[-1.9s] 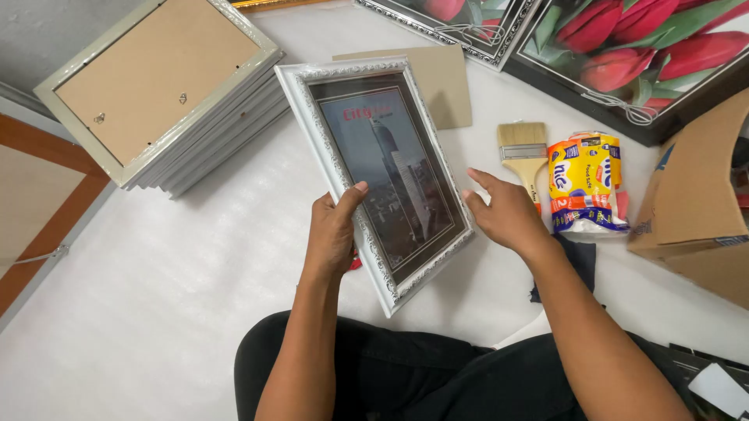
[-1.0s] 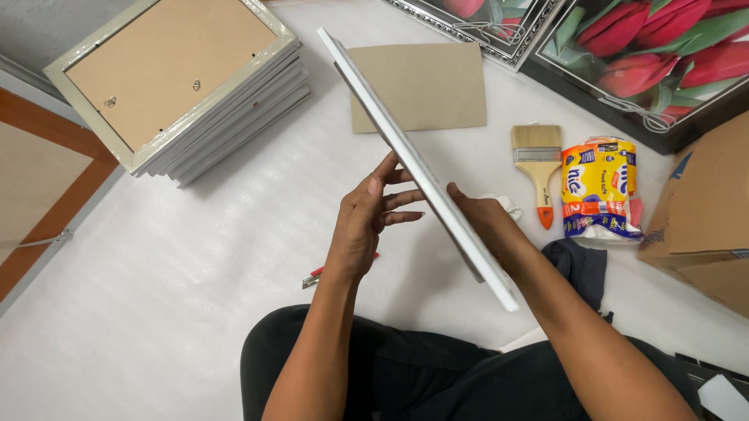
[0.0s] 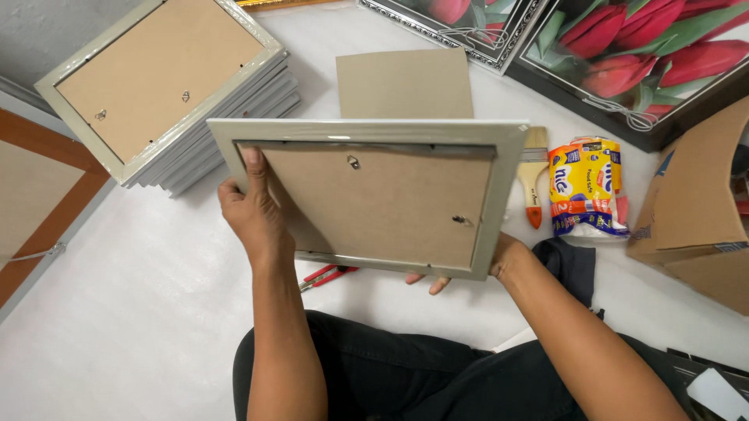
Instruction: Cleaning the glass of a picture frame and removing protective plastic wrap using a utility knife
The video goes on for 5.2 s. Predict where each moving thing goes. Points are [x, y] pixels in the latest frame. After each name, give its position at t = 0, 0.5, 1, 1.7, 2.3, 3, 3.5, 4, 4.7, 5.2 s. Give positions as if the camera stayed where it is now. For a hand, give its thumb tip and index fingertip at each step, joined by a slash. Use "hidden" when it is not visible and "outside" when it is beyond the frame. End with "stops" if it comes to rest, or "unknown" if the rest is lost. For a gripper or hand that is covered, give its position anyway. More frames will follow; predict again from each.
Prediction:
white picture frame with city print: [369, 199] [363, 197] [347, 209] [354, 206] [295, 258] [199, 307] [195, 302] [196, 303] [211, 282] [211, 282]
plastic-wrapped picture frame: [161, 77] [161, 77] [161, 77] [161, 77] [161, 77] [161, 77] [161, 77] [161, 77] [151, 74] [142, 67]
brown backing board with hangers: [161, 77] [161, 77] [161, 77] [161, 77] [161, 77] [161, 77] [161, 77] [161, 77] [151, 74] [142, 67]
red utility knife: [325, 276] [325, 276] [325, 276] [325, 276] [325, 276] [325, 276] [325, 276] [325, 276] [337, 287] [340, 281]
left hand: [255, 149]/[252, 174] [283, 171]/[264, 190] [287, 176]/[263, 188] [281, 184]/[254, 194] [172, 224]/[181, 214] [125, 323]/[124, 326] [140, 326]/[134, 333] [152, 286]/[128, 291] [123, 145]/[155, 147] [105, 118]/[126, 129]
right hand: [468, 188]/[423, 207] [452, 193]/[457, 196] [435, 215]/[447, 193] [442, 219]/[449, 195] [411, 232]/[423, 202] [311, 285]/[303, 240] [302, 282]/[288, 245] [304, 288]/[303, 242] [356, 288]/[357, 276] [356, 287]/[357, 273]

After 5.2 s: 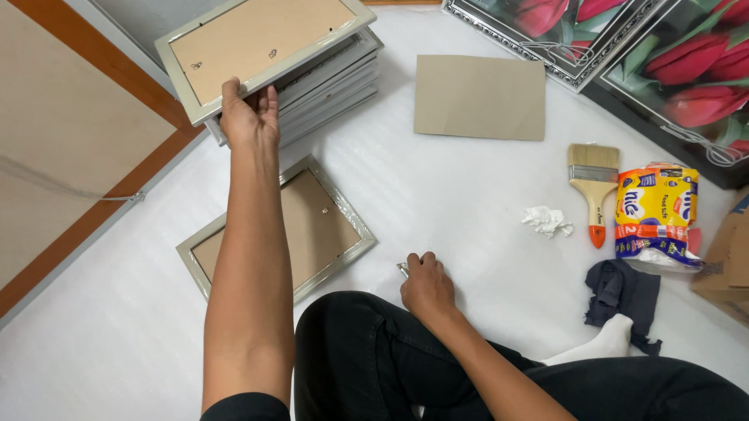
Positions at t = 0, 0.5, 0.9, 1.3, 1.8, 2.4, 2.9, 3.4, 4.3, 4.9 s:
plastic-wrapped picture frame: [263, 39] [258, 44] [262, 48] [264, 52] [387, 83] [484, 157] [472, 189] [506, 171] [485, 224] [481, 222]
brown backing board with hangers: [263, 39] [258, 44] [262, 48] [264, 52] [387, 83] [484, 157] [472, 189] [506, 171] [485, 224] [481, 222]
red utility knife: [406, 270] [403, 268] [404, 269] [404, 268] [436, 304] stops
crumpled white tissue: [545, 221] [545, 221] [545, 221] [545, 221] hidden hidden [584, 204] [595, 204] [621, 204] [621, 204]
left hand: [229, 75]/[238, 90] [232, 82]/[236, 81] [234, 81]/[230, 91] [236, 92]/[232, 99] [338, 133]/[329, 135] [419, 190]/[403, 191] [432, 208]/[417, 209] [388, 182]/[443, 169] [439, 236]/[402, 242] [427, 247]/[392, 237]
right hand: [411, 283]/[413, 270] [411, 282]/[411, 267] [409, 285]/[411, 270] [410, 284]/[413, 269] [563, 167]/[539, 171] [557, 212]/[545, 237] [563, 194]/[545, 207] [573, 200]/[577, 194] [548, 231]/[553, 228] [543, 231]/[568, 212]

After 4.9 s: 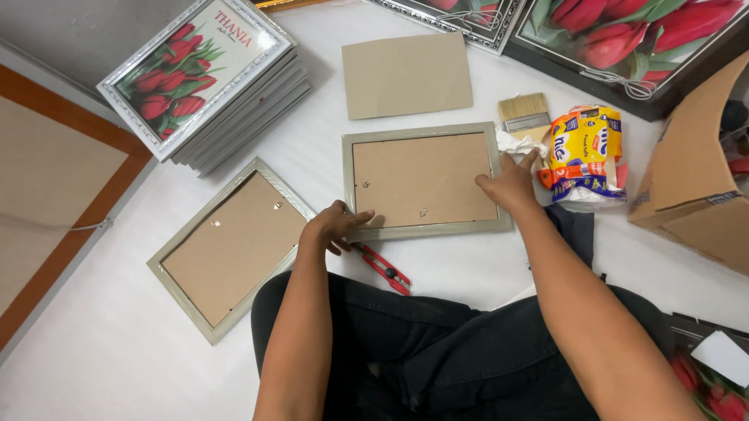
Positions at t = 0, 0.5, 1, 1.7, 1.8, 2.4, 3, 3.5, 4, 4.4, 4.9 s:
red utility knife: [383, 268] [373, 264] [447, 199] [518, 130] [516, 132] [514, 144] [523, 168] [530, 196] [481, 187] [394, 182] [378, 169]
left hand: [372, 213]/[345, 210] [354, 214]/[340, 211] [362, 207]/[341, 188] [421, 188]/[407, 166] [418, 185]/[404, 165] [417, 182]/[402, 167] [409, 177]/[394, 162] [388, 172]/[366, 163] [372, 197]/[369, 193] [362, 196]/[367, 187] [366, 186]/[371, 171]
right hand: [481, 178]/[506, 155] [395, 283]/[393, 260] [457, 216]/[445, 192] [520, 143]/[529, 131] [518, 145]/[525, 134] [517, 157]/[525, 149] [530, 179]/[538, 171] [540, 207]/[548, 199] [492, 194]/[495, 177] [405, 192]/[406, 176] [382, 178]/[386, 164]

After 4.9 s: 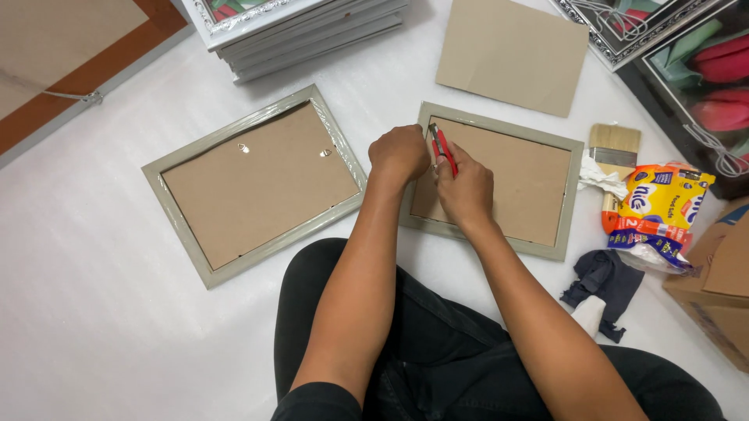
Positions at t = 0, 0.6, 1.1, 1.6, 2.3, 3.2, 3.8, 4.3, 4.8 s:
red utility knife: [444, 150] [426, 213] [468, 221] [462, 210] [512, 218] [579, 235] [566, 187] [585, 172] [575, 178]
left hand: [411, 161]/[415, 142] [415, 160]/[414, 153] [421, 176]/[409, 162] [418, 195]/[398, 164] [420, 196]/[401, 163] [418, 197]/[393, 166] [422, 171]/[411, 157] [450, 171]/[436, 157] [447, 165]/[437, 140]
right hand: [440, 161]/[445, 145] [422, 227]/[427, 210] [495, 237]/[482, 217] [488, 218]/[471, 206] [535, 226]/[520, 222] [620, 233]/[612, 238] [580, 197]/[576, 190] [609, 193]/[590, 163] [580, 181]/[573, 177]

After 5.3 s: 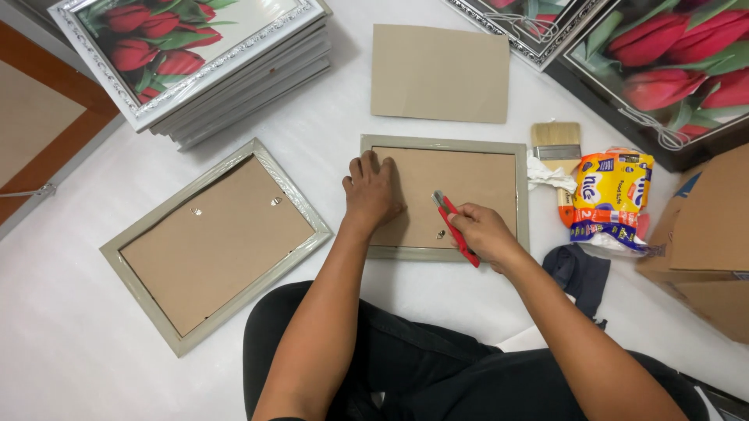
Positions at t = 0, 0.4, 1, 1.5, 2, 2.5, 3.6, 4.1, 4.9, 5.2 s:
brown backing board with hangers: [442, 198] [442, 198] [442, 198] [442, 198] [442, 198] [441, 188] [435, 186] [440, 184] [443, 142] [453, 129]
red utility knife: [456, 228] [480, 228] [497, 200] [497, 197] [515, 189] [517, 198] [511, 200] [512, 199] [550, 181] [557, 172]
left hand: [401, 208]/[387, 163] [393, 198]/[372, 164] [402, 195]/[374, 151] [377, 199]/[360, 175] [370, 193]/[359, 192] [371, 191]/[364, 196] [370, 187]/[361, 181] [381, 176]/[372, 179] [357, 123]/[367, 138] [373, 151]/[370, 124]
right hand: [452, 219]/[447, 221] [481, 241]/[478, 222] [496, 213]/[498, 193] [491, 208]/[496, 188] [505, 206]/[509, 196] [508, 196]/[509, 196] [503, 198]/[502, 196] [504, 197]/[502, 196] [528, 168]/[523, 158] [535, 157]/[534, 148]

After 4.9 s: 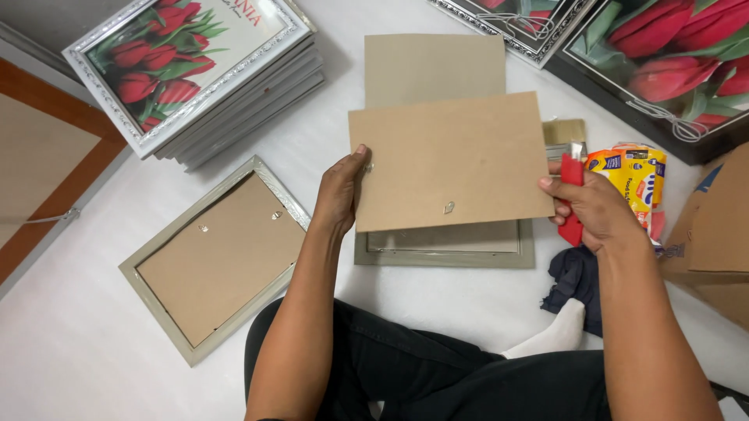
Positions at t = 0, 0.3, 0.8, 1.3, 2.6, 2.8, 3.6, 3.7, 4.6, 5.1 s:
brown backing board with hangers: [451, 161] [462, 147] [458, 145] [426, 69] [425, 80] stops
red utility knife: [572, 196] [580, 187] [571, 188] [556, 180] [565, 192] [552, 181] [542, 198] [541, 207] [549, 258] [383, 188]
left hand: [361, 149]/[374, 161] [379, 175]/[378, 147] [373, 159]/[379, 150] [361, 97]/[354, 91] [428, 259]/[428, 231] [426, 254]/[423, 222] [414, 239]/[394, 198] [411, 235]/[384, 197] [352, 228]/[345, 219] [371, 225]/[358, 212]
right hand: [546, 183]/[542, 171] [553, 172]/[553, 161] [554, 165]/[550, 158] [537, 163]/[539, 155] [564, 208]/[574, 185] [549, 190]/[557, 182] [545, 214]/[550, 195] [546, 225]/[548, 209] [549, 277]/[553, 259] [384, 206]/[396, 186]

